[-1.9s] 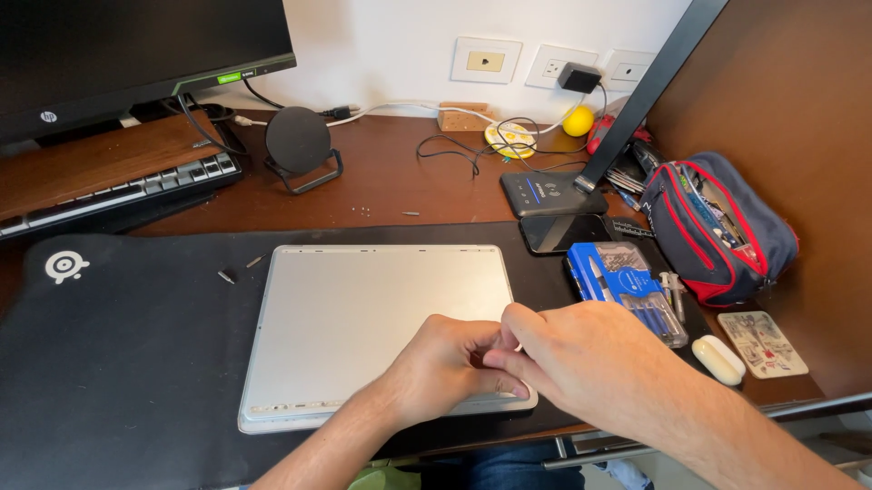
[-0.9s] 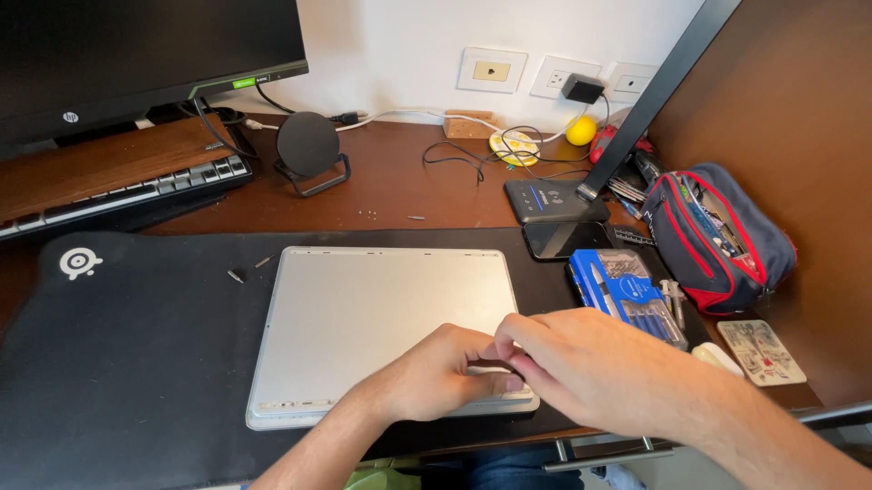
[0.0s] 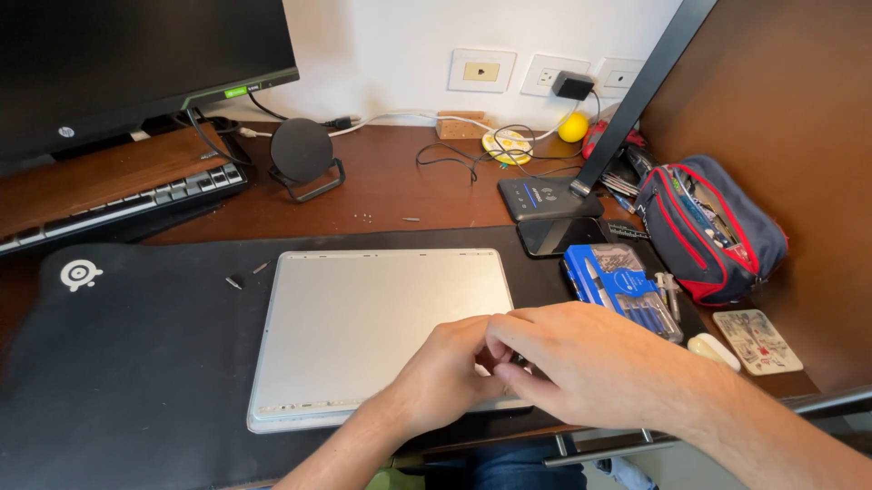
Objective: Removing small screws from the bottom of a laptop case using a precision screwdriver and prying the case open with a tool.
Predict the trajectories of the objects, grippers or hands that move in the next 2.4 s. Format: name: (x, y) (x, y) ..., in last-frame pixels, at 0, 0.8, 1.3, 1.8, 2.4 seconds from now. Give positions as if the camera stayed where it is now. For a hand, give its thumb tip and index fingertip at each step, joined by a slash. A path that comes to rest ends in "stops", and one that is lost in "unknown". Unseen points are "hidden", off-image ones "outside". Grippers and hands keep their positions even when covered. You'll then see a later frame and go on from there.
left hand: (526, 384)/(503, 368) (518, 392)/(518, 380) (527, 395)/(523, 388) (518, 376)/(518, 371) (533, 391)/(518, 368)

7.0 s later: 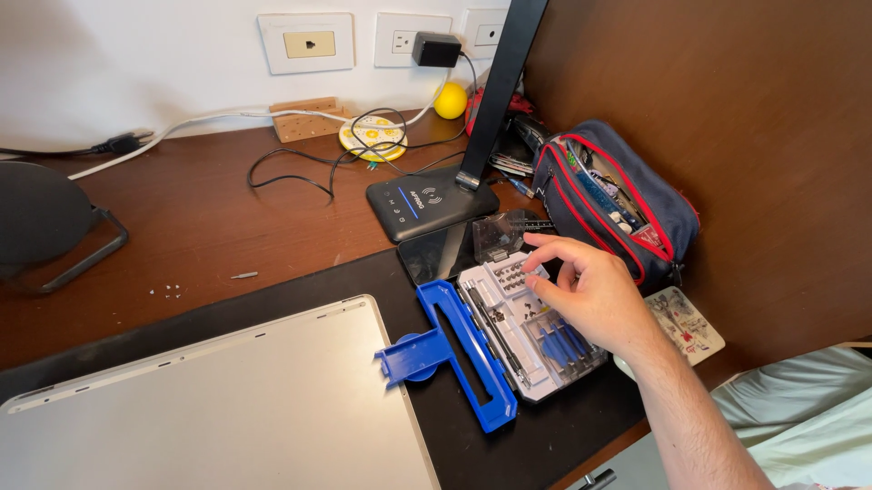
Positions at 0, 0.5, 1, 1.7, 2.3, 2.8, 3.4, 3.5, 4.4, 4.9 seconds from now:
right hand: (540, 279)/(525, 266) (529, 280)/(520, 274) (512, 273)/(518, 275) (502, 287)/(499, 289) (538, 278)/(539, 289) (487, 436)/(471, 423) outside/(387, 482) outside/(382, 489) outside outside

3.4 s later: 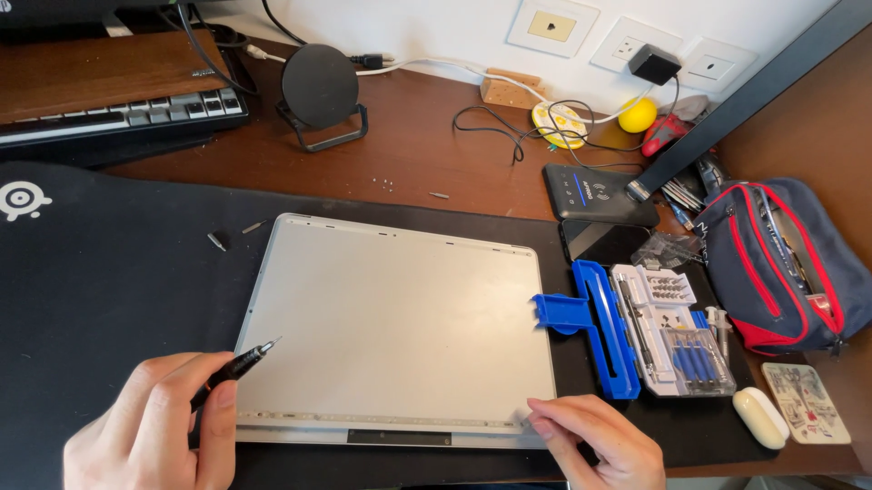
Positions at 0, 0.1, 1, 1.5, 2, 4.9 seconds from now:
small silver screwdriver bit: (526, 414) (525, 415) (520, 416) (520, 425) (516, 424) (588, 399)
right hand: (536, 422)/(528, 397) (531, 425)/(525, 401) (533, 426)/(522, 403) (530, 421)/(526, 401) (529, 425)/(519, 411) (698, 289)/(694, 280)

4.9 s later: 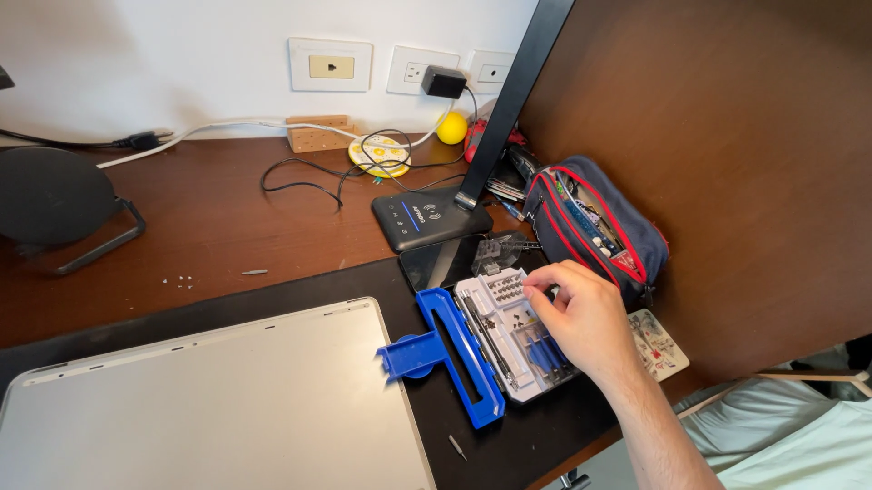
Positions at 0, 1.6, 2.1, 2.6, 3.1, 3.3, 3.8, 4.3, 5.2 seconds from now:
small silver screwdriver bit: hidden hidden (502, 284) (466, 371) (420, 479) (409, 489) outside stops
right hand: (531, 288)/(525, 281) (521, 297)/(513, 289) (511, 287)/(505, 281) (552, 262)/(566, 272) outside/(421, 479) outside/(407, 487) outside/(379, 478) outside/(386, 489) outside/(387, 484)

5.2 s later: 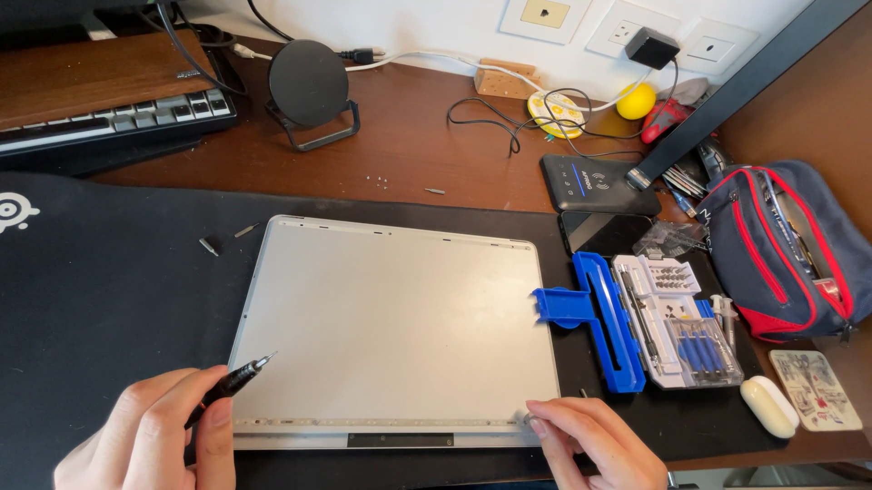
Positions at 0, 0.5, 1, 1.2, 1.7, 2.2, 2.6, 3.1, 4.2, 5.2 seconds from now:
black precision screwdriver: (226, 387) (230, 384) (227, 385) (229, 385) (229, 386) (229, 389) (230, 388) (235, 390) (265, 403) (217, 374)
small silver screwdriver bit: (272, 355) (274, 354) (275, 353) (275, 353) (277, 351) (281, 350) (284, 349) (291, 349) (324, 357) hidden
left hand: (211, 386)/(217, 370) (218, 383)/(220, 368) (214, 383)/(218, 370) (210, 384)/(217, 369) (213, 389)/(216, 372) (221, 389)/(215, 374) (220, 389)/(215, 374) (225, 394)/(221, 376) (255, 416)/(260, 391) (205, 382)/(208, 371)
right hand: (536, 417)/(525, 404) (537, 420)/(526, 407) (532, 419)/(528, 404) (541, 425)/(525, 417) (535, 429)/(526, 418) (534, 411)/(549, 426) (518, 424)/(541, 430) (525, 430)/(534, 435) (548, 407)/(539, 437) (519, 193)/(531, 221)

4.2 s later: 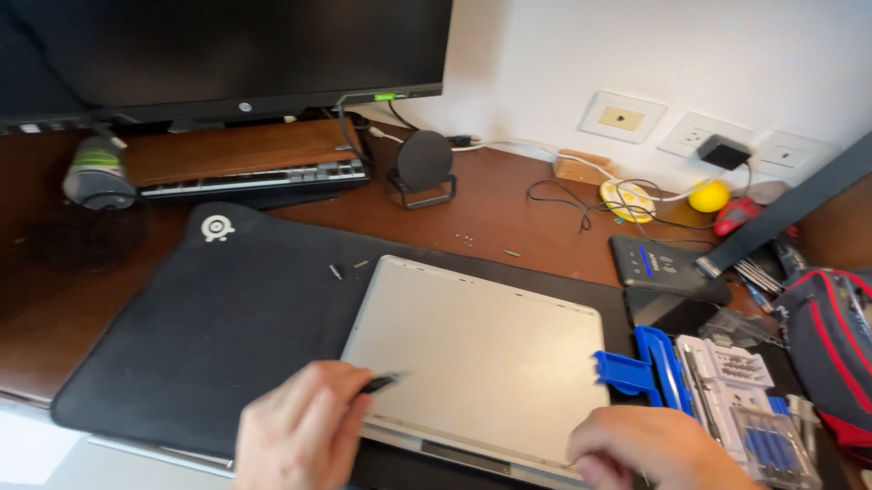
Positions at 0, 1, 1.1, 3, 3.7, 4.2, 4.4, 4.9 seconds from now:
black precision screwdriver: (371, 385) (332, 362) (332, 361) outside outside outside outside (668, 470)
small silver screwdriver bit: (402, 374) hidden hidden (553, 253) stops
small silver screwdriver bit: hidden hidden hidden hidden hidden outside outside (582, 470)
left hand: (363, 392)/(369, 375) (324, 366)/(326, 359) (319, 363)/(324, 359) outside outside outside outside (573, 417)/(606, 383)
right hand: (598, 455)/(586, 480) (585, 262)/(595, 288) (572, 257)/(588, 280) outside outside outside/(528, 489) outside (634, 453)/(625, 472)

